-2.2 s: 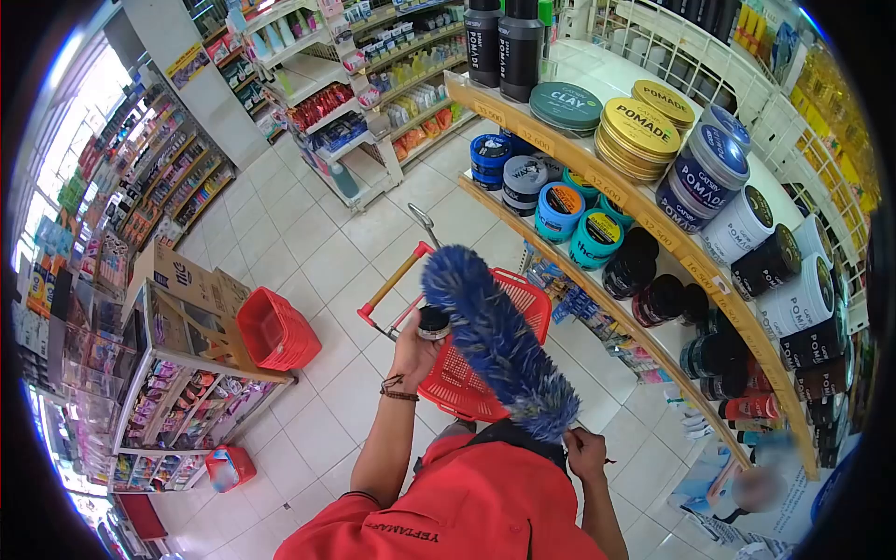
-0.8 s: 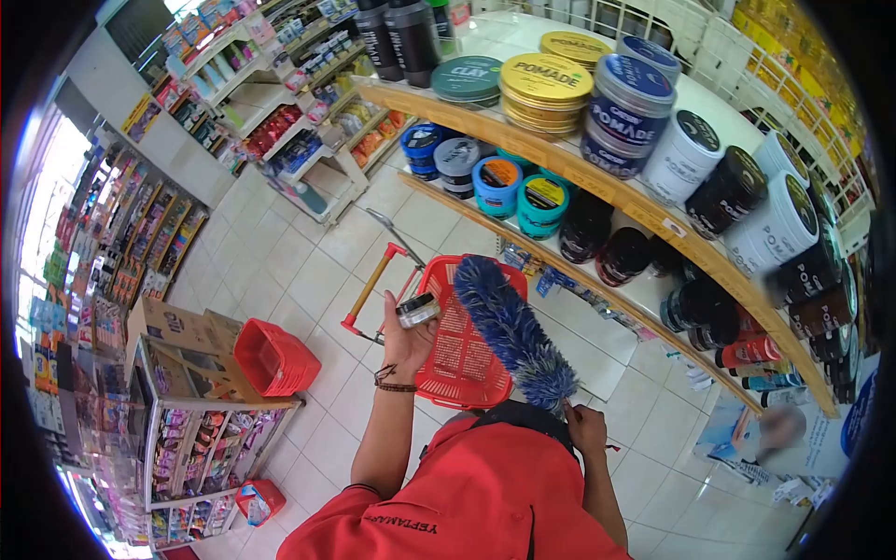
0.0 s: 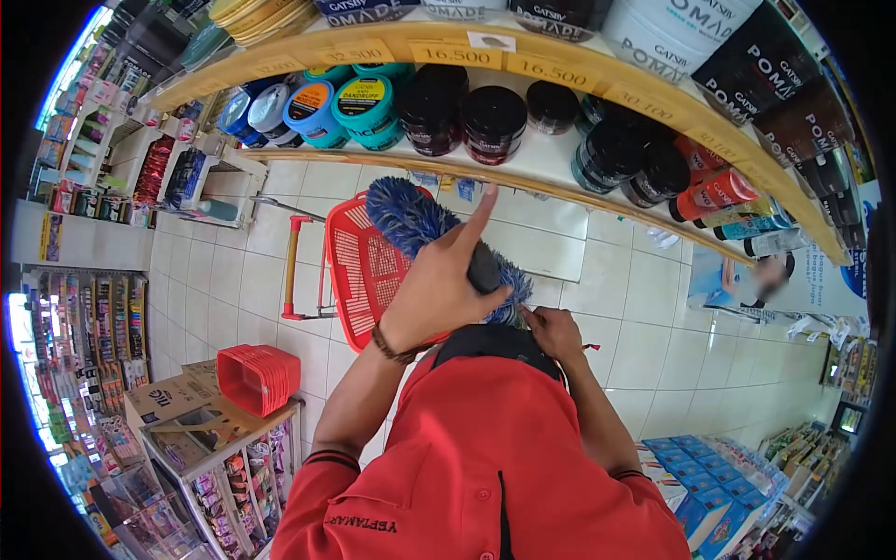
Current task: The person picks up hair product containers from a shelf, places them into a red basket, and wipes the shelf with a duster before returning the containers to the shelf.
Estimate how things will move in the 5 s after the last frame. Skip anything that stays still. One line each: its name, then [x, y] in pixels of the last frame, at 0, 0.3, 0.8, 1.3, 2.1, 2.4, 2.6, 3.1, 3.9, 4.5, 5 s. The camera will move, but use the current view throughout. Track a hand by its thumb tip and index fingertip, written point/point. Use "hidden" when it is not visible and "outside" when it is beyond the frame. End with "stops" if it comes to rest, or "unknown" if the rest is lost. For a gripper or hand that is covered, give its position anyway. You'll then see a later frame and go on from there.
blue feather duster: [437, 238] [457, 240] [459, 232] [501, 260] [525, 251] [517, 251] [517, 251] [524, 254] stops
small clear jar with black lid: [483, 269] [500, 262] [513, 263] [584, 213] [564, 147] [563, 144] [561, 150] [562, 152] [555, 154] stops
left hand: [505, 294]/[491, 187] [513, 279]/[499, 178] [521, 292]/[530, 205] [621, 211]/[593, 156] [563, 185]/[557, 103] [561, 183]/[551, 105] [559, 185]/[553, 119] [568, 153]/[556, 110] [525, 168]/[538, 96] [490, 153]/[525, 92] [545, 170]/[556, 100]
right hand: [523, 309]/[535, 324] [532, 312]/[543, 330] [539, 314]/[548, 331] [553, 320]/[558, 335] [571, 338]/[572, 345] [569, 336]/[570, 341] [572, 337]/[574, 340] [574, 335]/[575, 340] [572, 332]/[576, 342] [560, 333]/[565, 342] [557, 334]/[561, 347]

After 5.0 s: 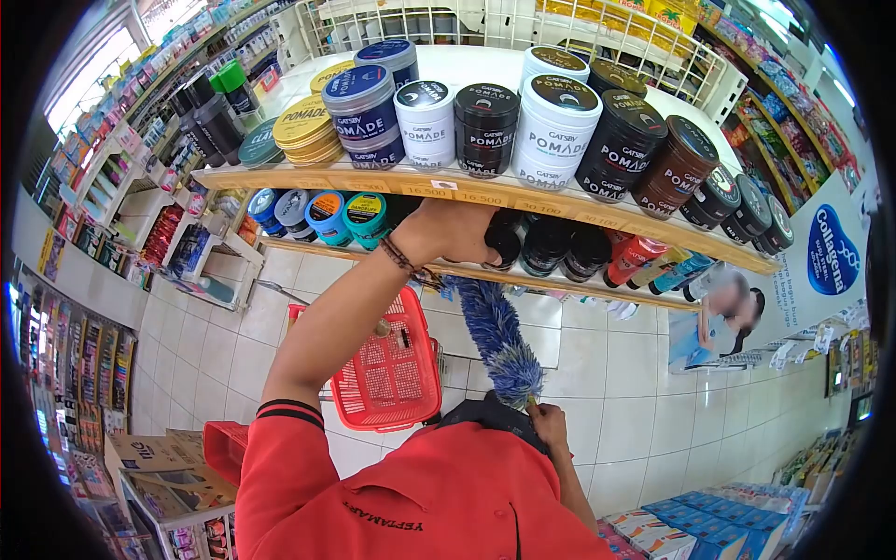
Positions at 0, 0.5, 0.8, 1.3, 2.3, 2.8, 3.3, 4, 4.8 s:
blue feather duster: [496, 333] [496, 333] [498, 335] [497, 341] [445, 353] [403, 359] [419, 353] [407, 353] [390, 355]
small clear jar with black lid: [403, 337] [403, 337] [403, 337] [403, 337] [387, 337] [334, 350] [328, 346] [329, 345] [332, 355]
left hand: [493, 261]/[500, 209] [500, 261]/[495, 218] [501, 257]/[492, 218] [455, 264]/[455, 244] [391, 342]/[373, 324] [347, 361]/[317, 334] [341, 361]/[305, 333] [322, 355]/[328, 339] [317, 349]/[339, 340]
right hand: [529, 404]/[535, 416] [529, 402]/[535, 412] [532, 403]/[537, 413] [541, 411]/[546, 415] [512, 423]/[522, 438] [487, 408]/[503, 417] [490, 410]/[504, 420] [479, 419]/[490, 422] [468, 417]/[483, 422]

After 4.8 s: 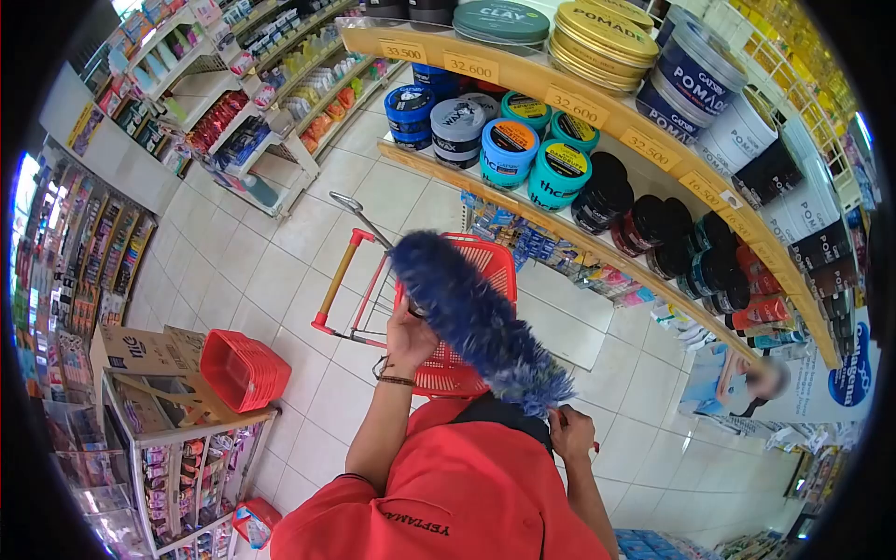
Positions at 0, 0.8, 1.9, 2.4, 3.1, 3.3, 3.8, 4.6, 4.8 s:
blue feather duster: [479, 322] [483, 331] [472, 333] [487, 331] [510, 329] [475, 346] [497, 320] [471, 338] [517, 327]
small clear jar with black lid: [416, 307] [408, 306] hidden [418, 310] [430, 315] [425, 313] [412, 310] [430, 308] [434, 308]
left hand: [401, 296]/[429, 291] [431, 307]/[423, 284] [395, 294]/[413, 280] [402, 294]/[427, 288] [409, 294]/[437, 286] [404, 296]/[431, 289] [392, 299]/[409, 295] [409, 292]/[435, 286] [414, 288]/[442, 291]
right hand: [547, 412]/[557, 420] [555, 419]/[564, 426] [547, 424]/[556, 434] [557, 425]/[567, 438] [558, 429]/[567, 437] [546, 431]/[556, 438] [554, 419]/[563, 431] [548, 416]/[560, 426] [560, 408]/[570, 422]

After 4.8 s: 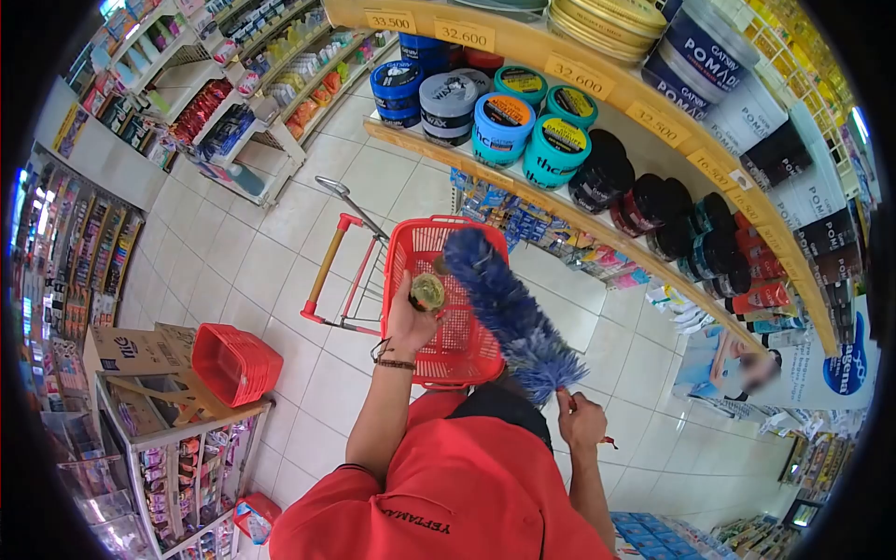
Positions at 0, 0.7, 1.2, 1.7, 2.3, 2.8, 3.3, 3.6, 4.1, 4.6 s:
blue feather duster: [511, 311] [474, 321] [522, 317] [540, 321] [566, 317] [569, 327] [578, 310] [563, 331] [522, 310] [484, 306]
small clear jar with black lid: [426, 293] [470, 290] [520, 286] [711, 222] hidden hidden hidden hidden hidden hidden
small clear jar with black lid: [442, 263] [442, 263] [442, 263] [442, 263] [442, 263] [442, 263] [442, 263] [442, 262] [458, 283] [407, 285]
left hand: [404, 273]/[433, 275] [412, 269]/[441, 262] [503, 254]/[529, 263] [705, 235]/[716, 197] [668, 189]/[669, 179] [730, 284]/[731, 250] [448, 276]/[446, 261] [448, 283]/[453, 266] [453, 292]/[457, 281] [429, 296]/[426, 263]
right hand: [558, 394]/[568, 408] [548, 405]/[557, 414] [558, 406]/[564, 420] [582, 401]/[585, 408] [607, 399]/[605, 409] [604, 389]/[606, 400] [606, 392]/[605, 412] [590, 421]/[590, 442] [579, 399]/[585, 417] [563, 386]/[574, 399]

